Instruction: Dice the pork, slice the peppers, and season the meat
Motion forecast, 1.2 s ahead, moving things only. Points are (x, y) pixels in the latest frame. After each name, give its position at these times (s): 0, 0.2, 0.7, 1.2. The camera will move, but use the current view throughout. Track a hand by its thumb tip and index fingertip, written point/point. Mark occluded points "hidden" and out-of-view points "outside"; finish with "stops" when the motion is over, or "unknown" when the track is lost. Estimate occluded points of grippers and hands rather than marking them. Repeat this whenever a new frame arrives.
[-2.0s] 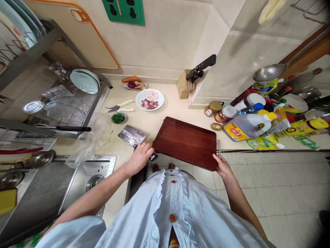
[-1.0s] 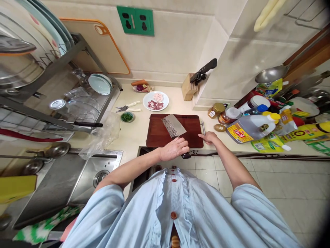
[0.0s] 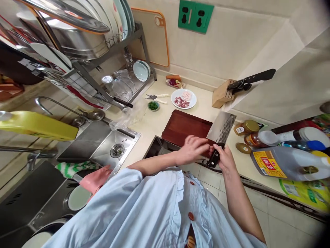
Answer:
dark red wooden cutting board: (187, 130) (193, 134) (202, 134) (195, 133)
left hand: (199, 152)/(205, 146) (171, 135)/(167, 127) (179, 137)/(174, 130) (163, 141)/(163, 140)

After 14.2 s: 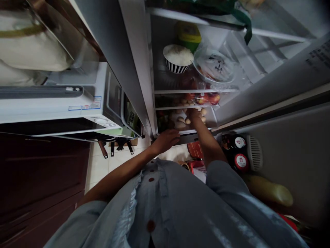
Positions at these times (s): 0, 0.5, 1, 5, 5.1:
left hand: (178, 140)/(181, 137) (177, 139)/(179, 137) (176, 138)/(178, 137) (168, 133)/(170, 137) (168, 132)/(171, 136)
right hand: (188, 118)/(190, 113) (186, 114)/(188, 113) (196, 114)/(200, 112) unknown

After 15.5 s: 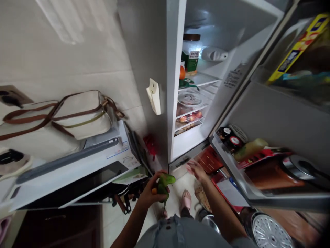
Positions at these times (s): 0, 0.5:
bunch of peppers: (163, 185) (173, 185)
left hand: (166, 199)/(166, 176) (173, 196)/(176, 172)

